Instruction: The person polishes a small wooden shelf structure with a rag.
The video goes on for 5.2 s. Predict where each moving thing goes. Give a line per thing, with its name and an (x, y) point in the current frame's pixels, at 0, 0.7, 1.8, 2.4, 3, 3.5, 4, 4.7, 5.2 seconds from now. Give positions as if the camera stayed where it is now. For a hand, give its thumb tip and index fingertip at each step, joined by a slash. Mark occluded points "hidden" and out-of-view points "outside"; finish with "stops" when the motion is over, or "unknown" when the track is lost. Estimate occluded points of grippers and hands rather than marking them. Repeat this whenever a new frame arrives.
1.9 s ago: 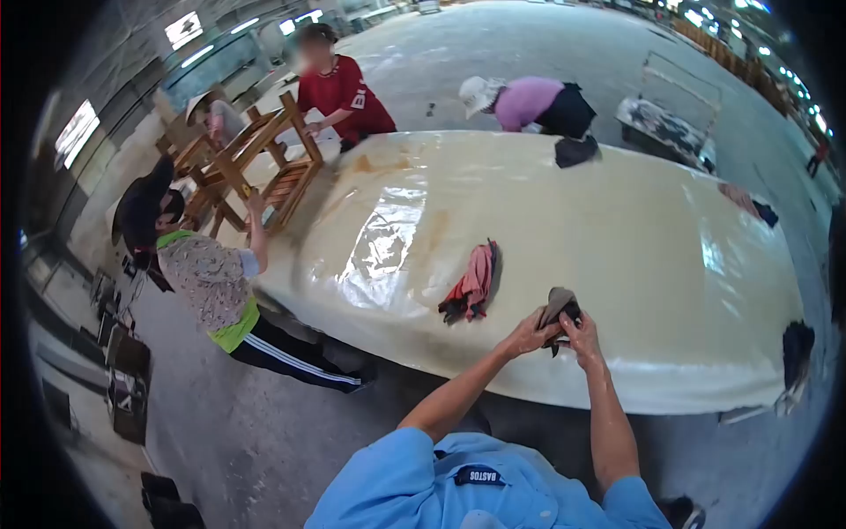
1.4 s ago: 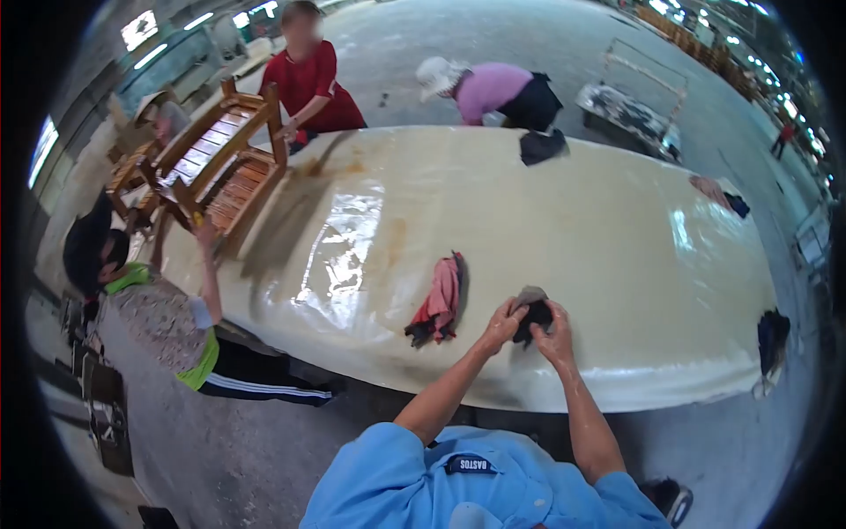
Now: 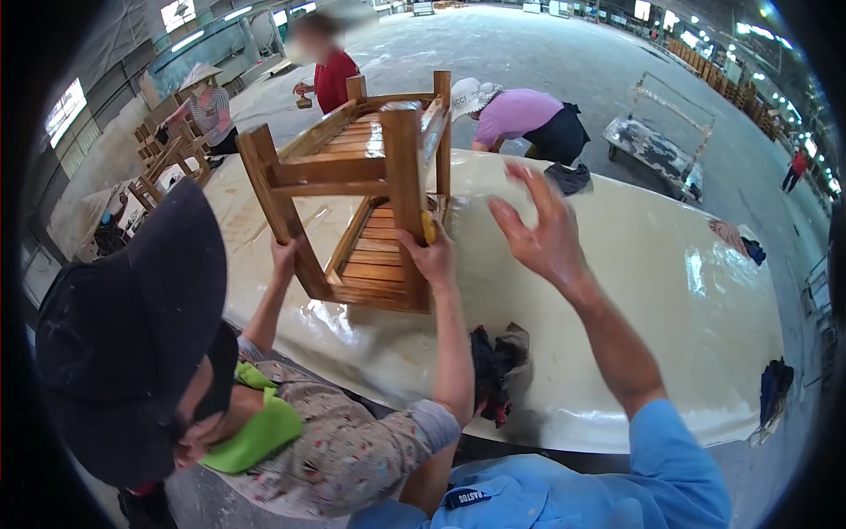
small slatted wooden shelf table: (364, 198) (396, 213) (442, 215) (574, 239) (669, 255) (678, 262) (681, 300) stops
black and gray-brown rag: (500, 354) (480, 360) (479, 391) (525, 362) (609, 352) (580, 361) (604, 397) (640, 385) (618, 382)
pink, red and navy rag: (492, 401) (503, 411) (488, 424) (583, 386) (597, 392) (605, 394) (603, 376) (552, 423) (549, 402)
left hand: (403, 231)/(417, 212) (442, 301)/(464, 266) (497, 281)/(497, 260) (649, 321)/(651, 307) (664, 331)/(690, 336) (583, 370)/(576, 355) (596, 417)/(599, 402) (538, 426)/(536, 403) (541, 402)/(530, 377)
right hand: (492, 205)/(505, 166) (441, 217)/(465, 214) (491, 157)/(504, 124) (684, 245)/(674, 214) (764, 298)/(755, 263) (777, 272)/(766, 240) (630, 415)/(636, 395) (643, 386)/(654, 367) (629, 360)/(628, 349)

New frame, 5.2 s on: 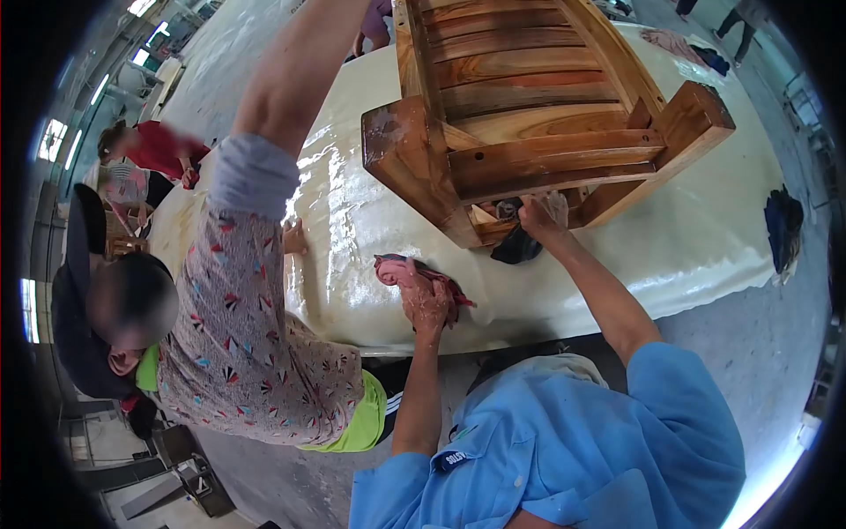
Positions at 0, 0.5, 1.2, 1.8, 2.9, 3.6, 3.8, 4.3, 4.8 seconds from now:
black and gray-brown rag: (524, 231) (523, 244) (551, 276) (696, 254) (426, 243) (423, 246) (439, 260) (500, 240) (484, 204)
pink, red and navy rag: (416, 283) (412, 294) (404, 302) (407, 281) (408, 289) (369, 233) (430, 283) (408, 248) (436, 227)
left hand: (438, 282)/(414, 260) (428, 289)/(399, 275) (397, 287)/(383, 273) (420, 282)/(388, 238) (389, 257)/(391, 225) (361, 237)/(363, 210) (413, 263)/(411, 245) (396, 221)/(408, 199) (439, 228)/(427, 217)
right hand: (526, 203)/(520, 191) (542, 260)/(533, 239) (558, 294)/(568, 273) (674, 264)/(726, 243) (451, 286)/(483, 230) (436, 285)/(440, 253) (452, 286)/(452, 264) (521, 220)/(494, 208) (469, 188)/(466, 171)

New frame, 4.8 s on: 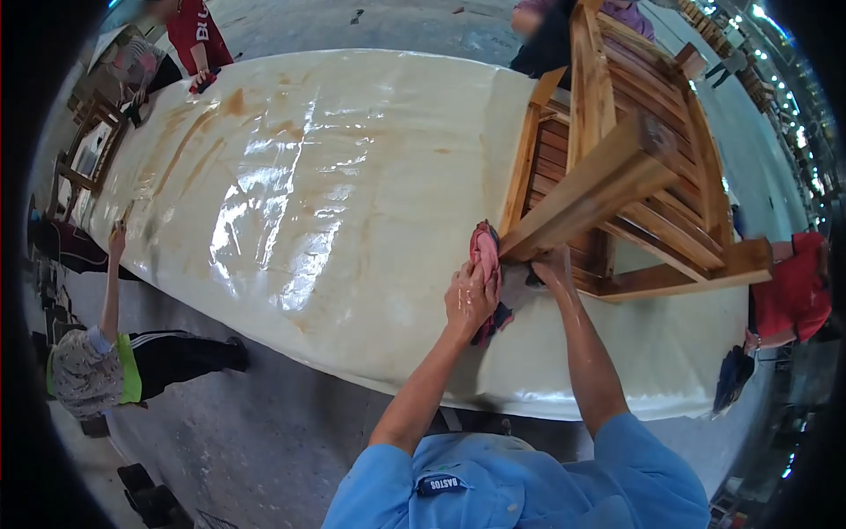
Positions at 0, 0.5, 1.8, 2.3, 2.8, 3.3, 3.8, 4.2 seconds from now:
black and gray-brown rag: (537, 274) (504, 160) (551, 233) (577, 201) (569, 229) (560, 259) (646, 319) (636, 279)
pink, red and navy rag: (488, 278) (490, 270) (497, 268) (497, 265) (502, 274) (504, 282) (513, 293) (565, 294)
left hand: (491, 281)/(483, 263) (495, 278)/(483, 264) (503, 288)/(492, 268) (498, 275)/(489, 256) (507, 271)/(492, 260) (512, 274)/(494, 256) (519, 296)/(509, 283) (574, 266)/(569, 253)
right hand: (531, 254)/(533, 234) (510, 151)/(516, 133) (555, 227)/(548, 209) (575, 205)/(584, 198) (578, 233)/(581, 228) (557, 276)/(566, 266) (659, 314)/(658, 308) (640, 268)/(636, 257)

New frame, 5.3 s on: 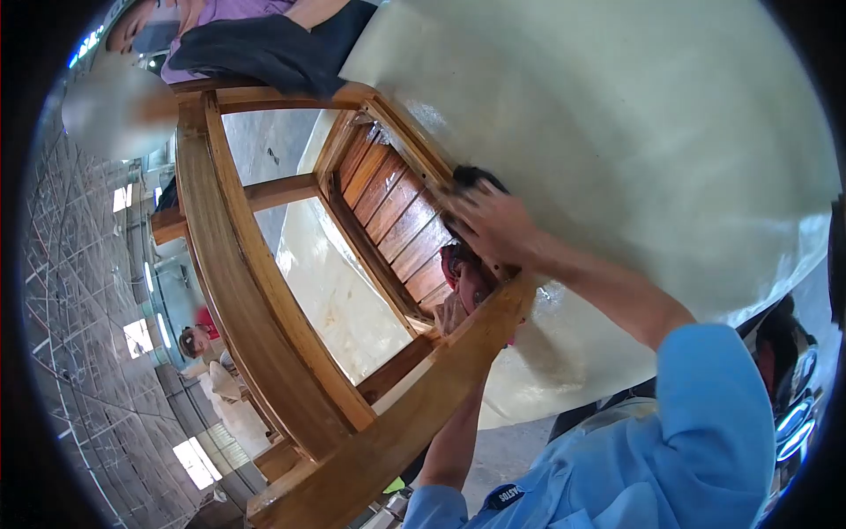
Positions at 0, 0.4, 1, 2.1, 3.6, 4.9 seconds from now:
small slatted wooden shelf table: (330, 271) (330, 271) (330, 271) (330, 271) (330, 271) (323, 252)
black and gray-brown rag: (473, 192) (392, 109) (533, 276) (375, 459) (541, 354) (519, 359)
pink, red and navy rag: (465, 271) (463, 270) (483, 296) (461, 359) (394, 381) (414, 396)
left hand: (490, 320)/(472, 309) (492, 324)/(472, 311) (495, 297)/(475, 283) (467, 317)/(446, 305) (385, 382)/(370, 366) (396, 378)/(374, 371)
right hand: (455, 221)/(444, 192) (379, 140)/(376, 115) (522, 276)/(524, 258) (373, 445)/(345, 454) (509, 327)/(503, 295) (504, 346)/(523, 319)

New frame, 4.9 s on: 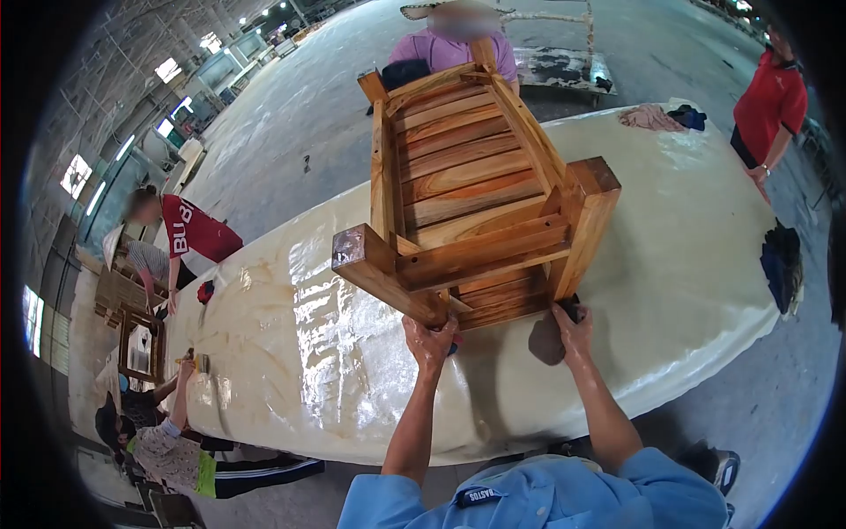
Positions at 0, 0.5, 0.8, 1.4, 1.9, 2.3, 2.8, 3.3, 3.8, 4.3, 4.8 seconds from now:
small slatted wooden shelf table: (469, 198) (463, 197) (454, 197) (504, 173) (476, 201) (462, 177) stops
black and gray-brown rag: (553, 333) (542, 301) (568, 265) (444, 344) (450, 352) (641, 231) (433, 231) (390, 168) (452, 147) (375, 115) (526, 97)
pink, red and navy rag: (451, 344) (451, 339) (476, 329) (679, 256) (595, 328) (429, 405) (410, 329) (429, 323) (410, 311) (406, 293) (415, 310)
left hand: (452, 314)/(426, 305) (454, 317)/(425, 302) (479, 296)/(458, 282) (636, 250)/(648, 245) (580, 321)/(592, 310) (412, 402)/(413, 387) (449, 341)/(407, 321) (438, 305)/(401, 285) (434, 304)/(402, 286) (438, 306)/(403, 288) (442, 308)/(408, 291)
right hand: (558, 306)/(564, 304) (591, 290)/(544, 266) (602, 247)/(578, 241) (389, 305)/(422, 283) (421, 337)/(441, 305) (677, 181)/(692, 156) (425, 280)/(397, 233) (360, 142)/(347, 132) (442, 183)/(443, 136) (354, 110)/(352, 99) (506, 85)/(529, 85)

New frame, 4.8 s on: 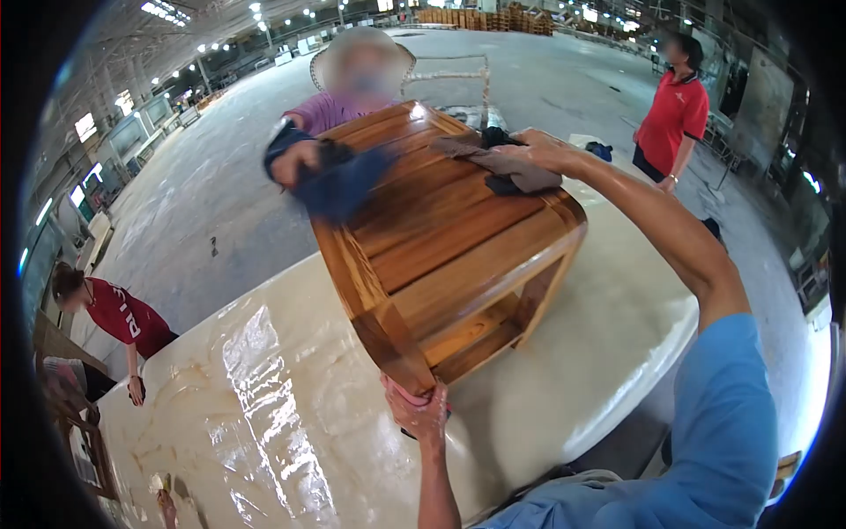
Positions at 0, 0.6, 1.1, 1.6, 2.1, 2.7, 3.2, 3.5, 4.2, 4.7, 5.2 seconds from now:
black and gray-brown rag: (505, 163) (417, 326) (436, 352) (438, 379) (442, 389) (502, 336) (459, 287) (411, 345) (418, 348) (542, 318) (540, 272)
pink, red and navy rag: (410, 394) (419, 409) (390, 371) (420, 409) (434, 425) (459, 416) (462, 416) (459, 418) stops
left hand: (437, 384)/(397, 376) (421, 390)/(393, 379) (405, 383)/(349, 353) (424, 406)/(410, 395) (423, 404)/(424, 395) (442, 379)/(413, 372) (443, 380)/(416, 378) (441, 386)/(408, 381) (444, 386)/(413, 383) (435, 384)/(412, 378) (435, 382)/(410, 379)
right hand: (492, 152)/(503, 150) (406, 369)/(392, 340) (442, 336)/(431, 327) (440, 404)/(446, 379) (448, 402)/(455, 387) (492, 365)/(501, 348) (455, 299)/(459, 283) (428, 341)/(424, 329) (438, 358)/(430, 340) (540, 316)/(537, 317) (544, 276)/(537, 275)

